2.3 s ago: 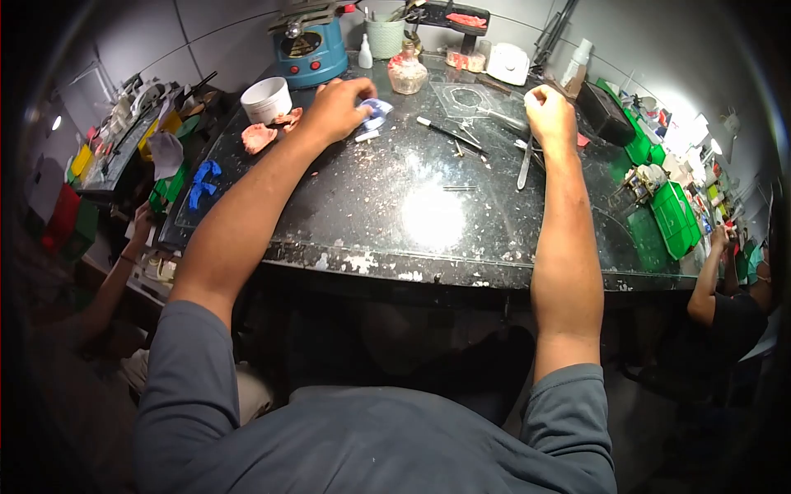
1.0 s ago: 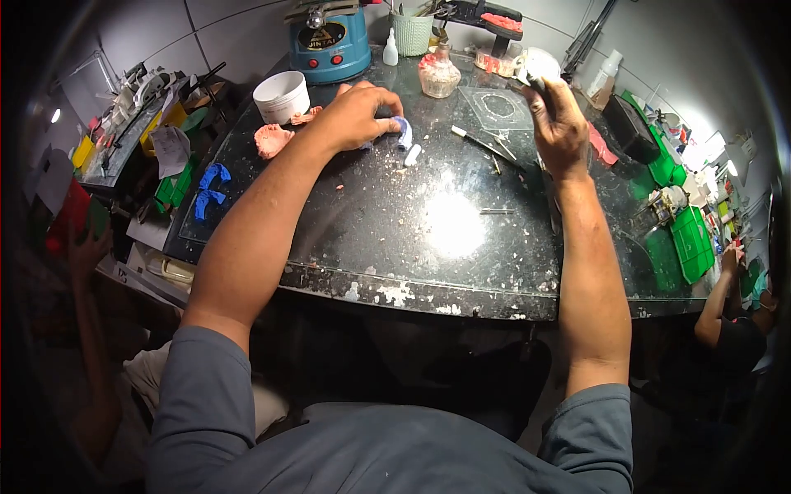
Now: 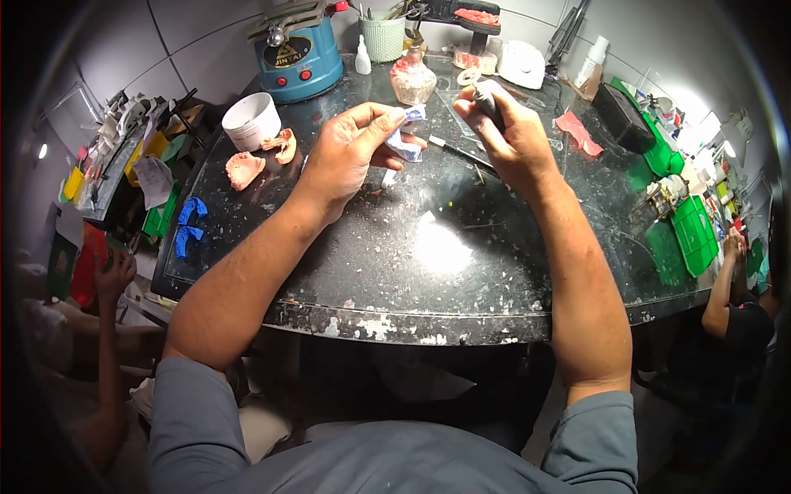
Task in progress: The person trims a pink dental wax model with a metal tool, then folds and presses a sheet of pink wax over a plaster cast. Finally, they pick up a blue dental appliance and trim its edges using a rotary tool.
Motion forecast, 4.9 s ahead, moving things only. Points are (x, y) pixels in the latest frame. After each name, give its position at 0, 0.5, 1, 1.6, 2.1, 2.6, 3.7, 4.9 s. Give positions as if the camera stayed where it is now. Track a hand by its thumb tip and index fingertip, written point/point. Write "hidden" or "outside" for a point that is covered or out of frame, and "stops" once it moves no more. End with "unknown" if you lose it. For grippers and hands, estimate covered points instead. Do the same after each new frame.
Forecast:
blue dental appliance: (405, 133) (446, 113) (449, 112) (439, 88) (396, 117) (391, 105) (426, 134) (414, 139)
rotary tool with cutting disc: (489, 107) (501, 106) (501, 108) (502, 114) (454, 142) (449, 139) (482, 129) (484, 124)
left hand: (397, 108)/(412, 120) outside outside (390, 107)/(435, 127) (365, 103)/(401, 90) (361, 96)/(399, 80) (411, 158)/(424, 122) (403, 157)/(416, 126)
right hand: (457, 107)/(459, 94) (472, 100)/(477, 106) (469, 102)/(474, 93) (456, 102)/(474, 93) (418, 144)/(414, 111) (412, 137)/(418, 93) (438, 152)/(466, 123) (429, 153)/(456, 118)

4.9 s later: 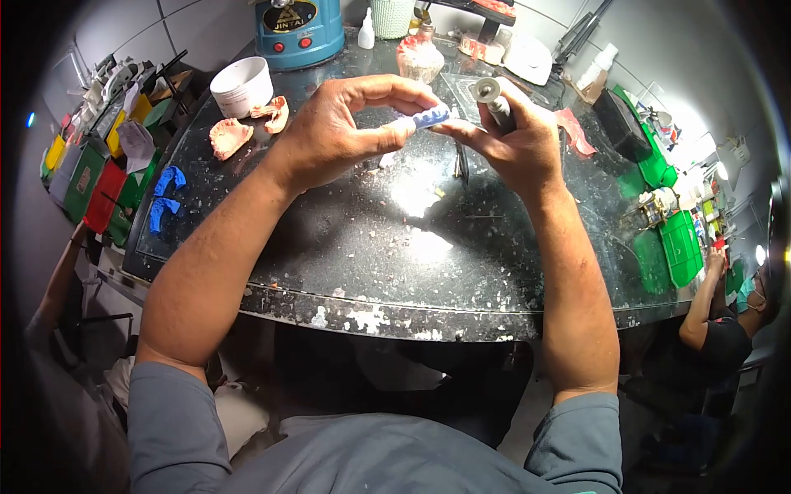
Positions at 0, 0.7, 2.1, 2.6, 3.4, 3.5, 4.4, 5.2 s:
blue dental appliance: (429, 117) (430, 105) (410, 87) (410, 86) (409, 88) (409, 89) (412, 90) (418, 107)
rotary tool with cutting disc: (501, 111) (488, 112) (477, 122) (492, 116) (481, 121) stops
left hand: (416, 135)/(432, 104) (406, 109)/(435, 93) (409, 95)/(419, 100) (422, 107)/(418, 87) (426, 110)/(428, 71) (427, 110)/(429, 72) (424, 106)/(429, 80) (397, 86)/(420, 96)
right hand: (439, 135)/(471, 101) (432, 125)/(476, 108) (433, 122)/(440, 106) (435, 130)/(469, 93) (433, 133)/(475, 112) (435, 132)/(478, 116) (433, 136)/(475, 120) (428, 139)/(480, 124)

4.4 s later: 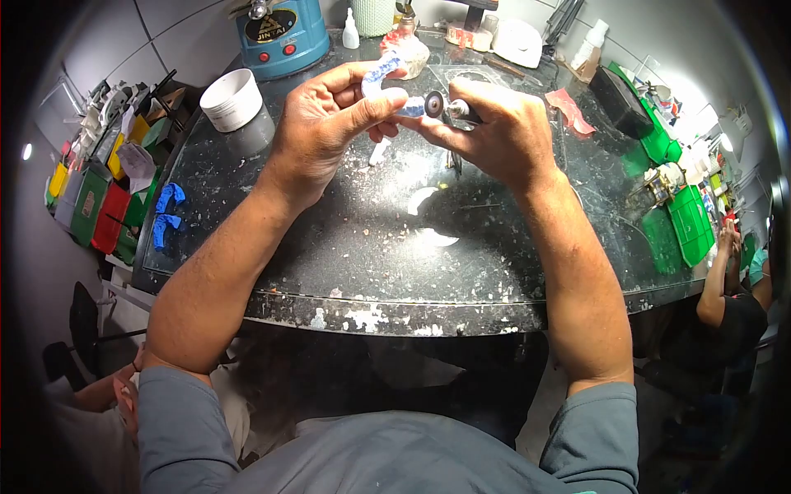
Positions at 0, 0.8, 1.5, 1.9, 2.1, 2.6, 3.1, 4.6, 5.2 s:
blue dental appliance: (386, 84) (397, 101) (396, 101) (396, 102) (394, 103) (395, 103) (390, 113) (405, 140) (406, 117)
rotary tool with cutting disc: (463, 111) (461, 111) (456, 114) (455, 116) (455, 117) (460, 120) (461, 122) (413, 50) (385, 80)
left hand: (397, 98)/(404, 72) (371, 82)/(399, 89) (370, 82)/(396, 91) (372, 83)/(394, 99) (372, 84)/(392, 99) (371, 84)/(392, 98) (377, 90)/(389, 107) (434, 138)/(418, 96) (412, 77)/(424, 92)
right hand: (416, 129)/(459, 108) (411, 132)/(463, 111) (408, 132)/(460, 112) (408, 133)/(456, 113) (408, 133)/(454, 111) (409, 131)/(442, 106) (428, 123)/(424, 100) (399, 42)/(400, 49) (600, 117)/(596, 104)

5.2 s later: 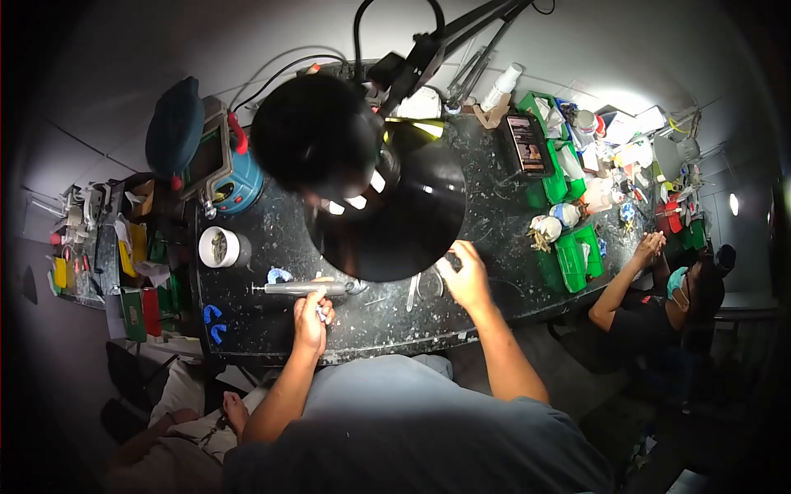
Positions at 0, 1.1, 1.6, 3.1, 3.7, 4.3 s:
blue dental appliance: (323, 312) hidden hidden (317, 277) (314, 282) (303, 274)
rotary tool with cutting disc: (309, 288) hidden hidden (347, 272) (340, 285) (341, 289)
right hand: (440, 258)/(443, 242) (510, 128)/(519, 115) (561, 153)/(572, 143) (331, 277)/(333, 266) (323, 288)/(326, 280) (328, 292)/(327, 278)

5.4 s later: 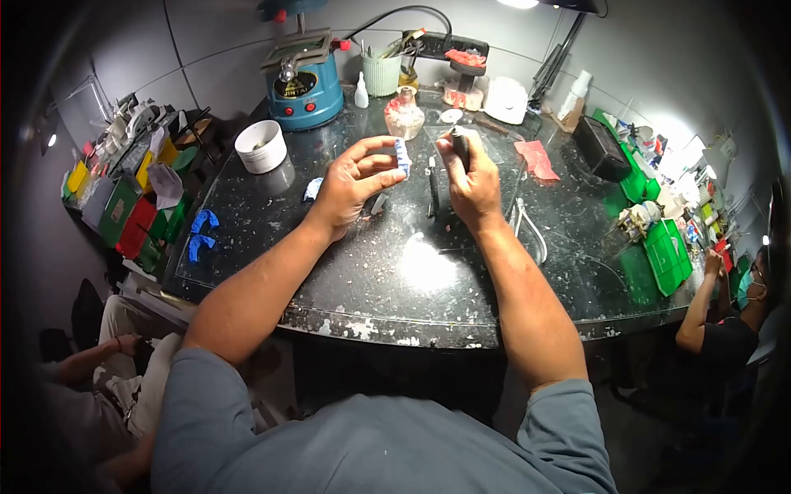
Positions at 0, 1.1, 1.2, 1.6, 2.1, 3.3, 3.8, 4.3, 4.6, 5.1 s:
blue dental appliance: (402, 157) (408, 163) (406, 161) (417, 175) stops
rotary tool with cutting disc: (461, 148) (459, 162) (454, 166) (458, 166) (460, 168) (457, 170) stops
left hand: (398, 172)/(398, 141) (398, 183)/(402, 148) (398, 179)/(404, 146) (405, 195)/(411, 155) (405, 199)/(412, 158) (403, 198)/(412, 159) stops
right hand: (442, 143)/(448, 136) (420, 191)/(450, 160) (417, 198)/(448, 162) (424, 193)/(450, 165) (423, 194)/(454, 169) (421, 196)/(459, 174) stops

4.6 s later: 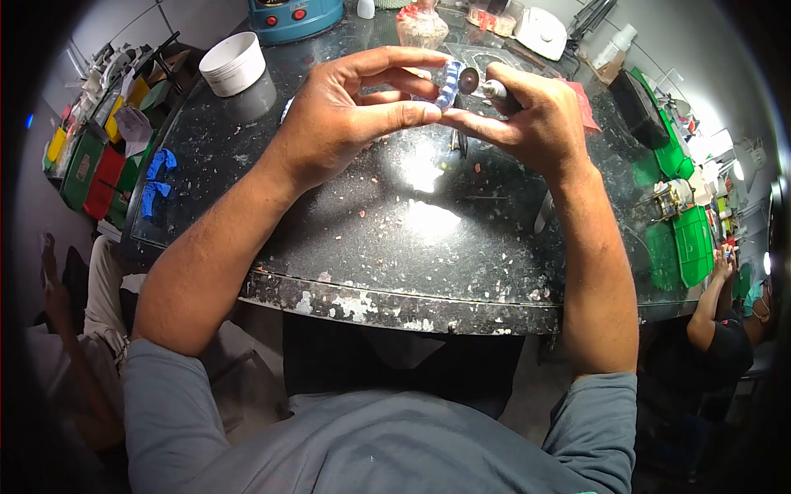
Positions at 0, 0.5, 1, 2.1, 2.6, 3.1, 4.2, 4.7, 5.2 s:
blue dental appliance: (449, 86) (448, 84) (446, 82) (433, 68) (445, 76) (447, 79) (441, 75) stops
left hand: (423, 112)/(442, 58) (422, 112)/(441, 57) (425, 110)/(440, 56) (417, 88)/(426, 48) (426, 104)/(437, 53) (429, 107)/(438, 54) (426, 101)/(432, 54) (426, 93)/(430, 53) (422, 88)/(428, 53)
right hand: (451, 122)/(497, 98) (448, 122)/(499, 104) (448, 122)/(498, 104) (441, 126)/(498, 104) (444, 123)/(493, 95) (448, 125)/(484, 89) (442, 125)/(488, 100) stops

